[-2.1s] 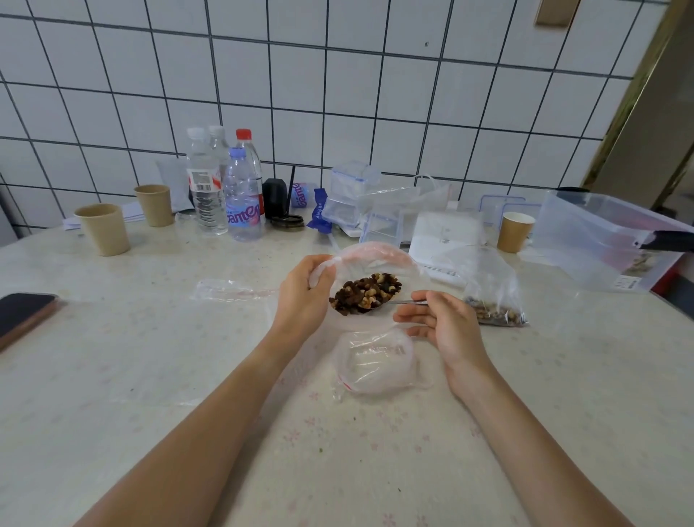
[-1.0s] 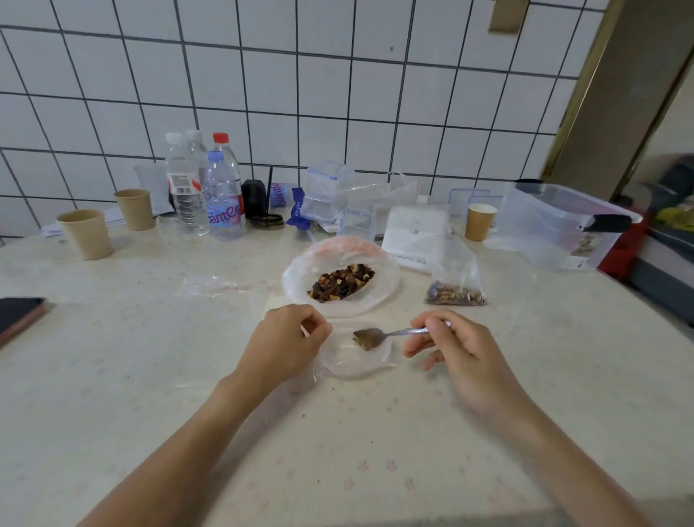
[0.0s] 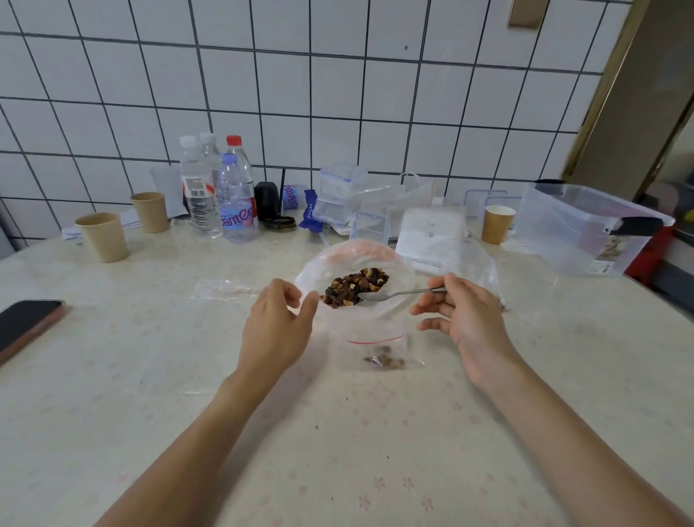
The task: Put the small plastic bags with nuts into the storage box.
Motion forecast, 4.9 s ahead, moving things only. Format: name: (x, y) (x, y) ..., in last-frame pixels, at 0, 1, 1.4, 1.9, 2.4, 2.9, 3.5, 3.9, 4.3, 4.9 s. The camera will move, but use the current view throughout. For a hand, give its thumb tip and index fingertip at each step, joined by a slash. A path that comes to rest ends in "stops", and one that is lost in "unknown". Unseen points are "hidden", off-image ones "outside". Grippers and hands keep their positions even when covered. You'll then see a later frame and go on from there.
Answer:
metal spoon: (401, 293) (370, 293) (375, 294) (387, 283) (407, 305) (418, 341) (421, 326) (402, 292) (385, 289) (375, 290)
small clear zip bag with rolled-open top: (375, 348) (375, 348) (375, 348) (375, 348) (375, 348) (380, 361) (375, 356) stops
left hand: (314, 290)/(300, 298) (318, 293)/(315, 277) (315, 288)/(308, 272) (315, 287)/(297, 285) (344, 319)/(326, 346) (357, 321)/(357, 328) (351, 316)/(348, 324) (315, 283)/(299, 297) (334, 268)/(300, 259) (331, 264)/(328, 258)
right hand: (447, 277)/(427, 288) (396, 280)/(382, 286) (401, 287)/(385, 290) (412, 279)/(396, 282) (453, 291)/(434, 299) (453, 329)/(431, 342) (477, 304)/(458, 320) (446, 279)/(427, 288) (400, 273)/(387, 288) (395, 274)/(382, 283)

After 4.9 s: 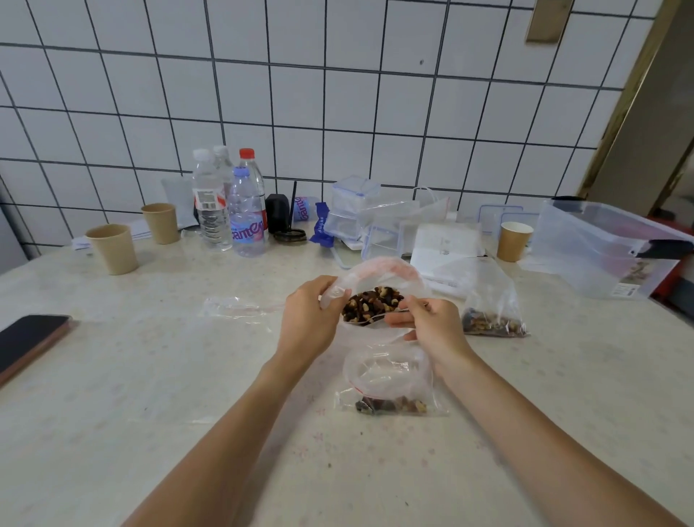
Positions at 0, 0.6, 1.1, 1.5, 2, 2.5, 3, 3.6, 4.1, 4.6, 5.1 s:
metal spoon: (389, 313) (386, 309) (416, 299) (441, 341) (456, 378) (441, 348) (411, 309) (389, 314) (385, 312) (397, 300) (434, 320)
left hand: (344, 285)/(341, 278) (334, 286)/(335, 273) (345, 287)/(323, 261) (369, 333)/(352, 347) (366, 345)/(365, 356) (361, 330)/(350, 348) (345, 309)/(311, 306) (340, 323)/(328, 311) (342, 313)/(331, 304) (339, 293)/(317, 286) (363, 319)/(347, 336)
right hand: (411, 296)/(397, 306) (418, 301)/(401, 305) (455, 289)/(436, 297) (494, 323)/(471, 336) (482, 392)/(469, 383) (498, 329)/(476, 342) (442, 289)/(424, 305) (405, 300)/(393, 309) (405, 304)/(395, 306) (430, 296)/(417, 298) (487, 311)/(465, 317)

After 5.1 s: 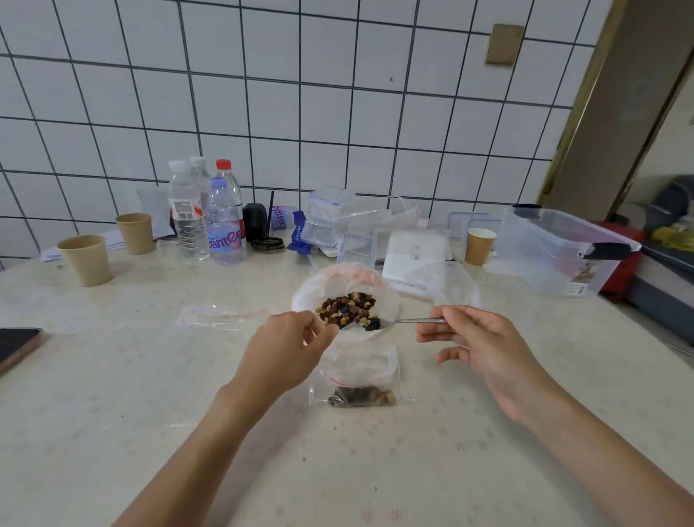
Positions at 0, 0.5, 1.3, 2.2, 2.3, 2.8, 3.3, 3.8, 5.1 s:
metal spoon: (402, 321) (392, 370) (390, 315) (361, 313) (360, 314) (369, 311) (386, 299) (413, 340) (379, 311)
left hand: (337, 322)/(323, 338) (355, 340)/(354, 348) (321, 300)/(306, 315) (317, 315)/(316, 309) (316, 315)/(316, 309) (314, 308)/(309, 295) (320, 303)/(294, 284) (340, 334)/(326, 353) (333, 285)/(300, 277)
right hand: (448, 311)/(430, 317) (429, 368)/(411, 372) (435, 295)/(416, 310) (380, 303)/(374, 306) (378, 305)/(372, 307) (390, 305)/(381, 306) (408, 292)/(399, 294) (447, 330)/(434, 337) (396, 297)/(387, 306)

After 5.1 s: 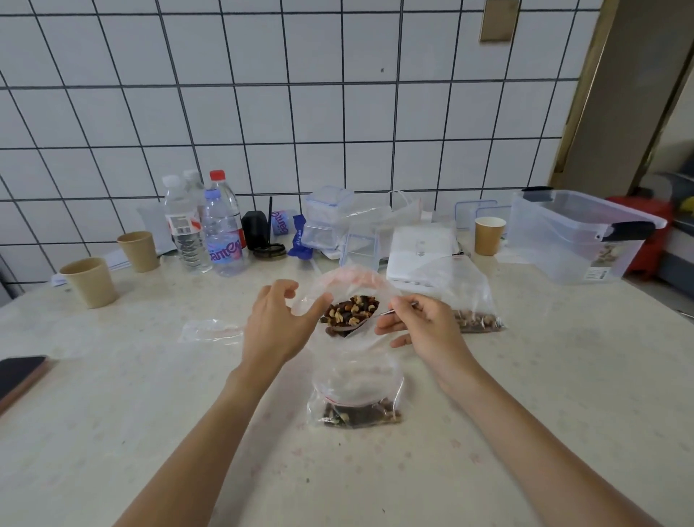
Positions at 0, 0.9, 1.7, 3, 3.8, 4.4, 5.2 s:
metal spoon: (378, 315) (362, 319) (379, 309) (399, 370) (375, 318) stops
left hand: (329, 292)/(296, 285) (311, 298)/(314, 288) (312, 294)/(286, 272) (323, 357)/(328, 370) (320, 320)/(300, 308) (317, 326)/(306, 308) (304, 322)/(299, 305)
right hand: (395, 299)/(387, 309) (381, 311)/(375, 312) (401, 301)/(389, 304) (431, 357)/(416, 365) (386, 296)/(379, 315) (383, 305)/(375, 320) (391, 311)/(380, 314)

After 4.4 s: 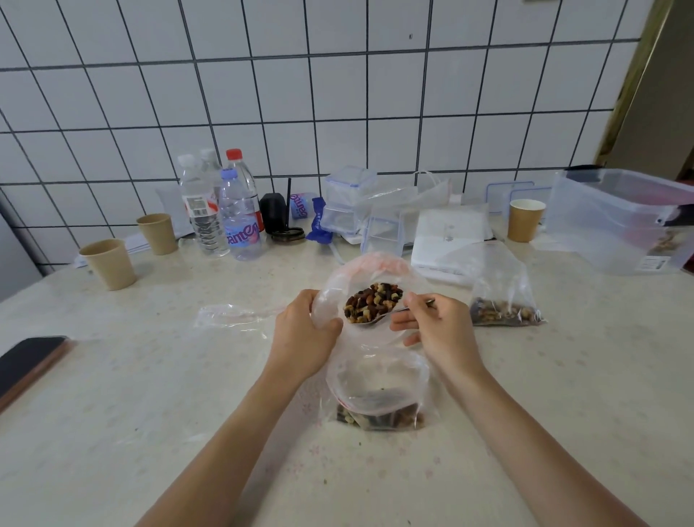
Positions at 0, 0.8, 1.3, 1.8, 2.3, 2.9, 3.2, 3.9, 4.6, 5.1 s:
metal spoon: (395, 311) (398, 309) (412, 292) (437, 365) (442, 395) (420, 324) (401, 303) (387, 314) (392, 309) (410, 303)
left hand: (337, 314)/(325, 295) (323, 309)/(317, 292) (329, 292)/(304, 276) (352, 348)/(353, 364) (350, 351)/(352, 362) (330, 310)/(320, 335) (346, 283)/(306, 277) (344, 292)/(341, 294) (323, 295)/(333, 278) (343, 298)/(306, 273)
right hand: (410, 293)/(400, 309) (418, 300)/(406, 303) (431, 281)/(419, 286) (480, 346)/(465, 355) (472, 417)/(463, 405) (469, 300)/(454, 316) (433, 282)/(420, 298) (399, 298)/(395, 307) (413, 306)/(404, 304) (434, 300)/(424, 301)

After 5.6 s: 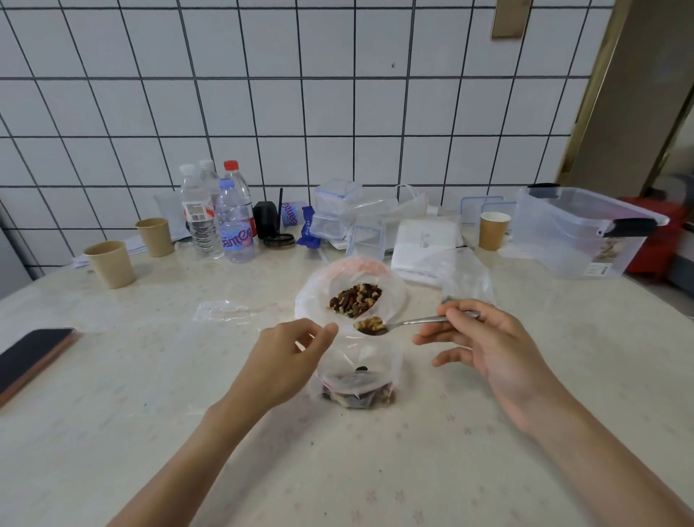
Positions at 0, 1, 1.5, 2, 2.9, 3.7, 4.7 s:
metal spoon: (414, 322) (409, 320) (379, 277) (389, 289) (370, 300) (387, 297) (408, 350)
left hand: (336, 324)/(328, 348) (326, 319)/(322, 340) (342, 258)/(332, 241) (334, 279)/(330, 280) (343, 279)/(346, 272) (338, 274)/(338, 260) (345, 339)/(342, 356)
right hand: (450, 312)/(436, 317) (444, 306)/(432, 314) (403, 265)/(395, 270) (401, 271)/(396, 282) (388, 292)/(380, 294) (408, 293)/(396, 294) (437, 327)/(422, 342)

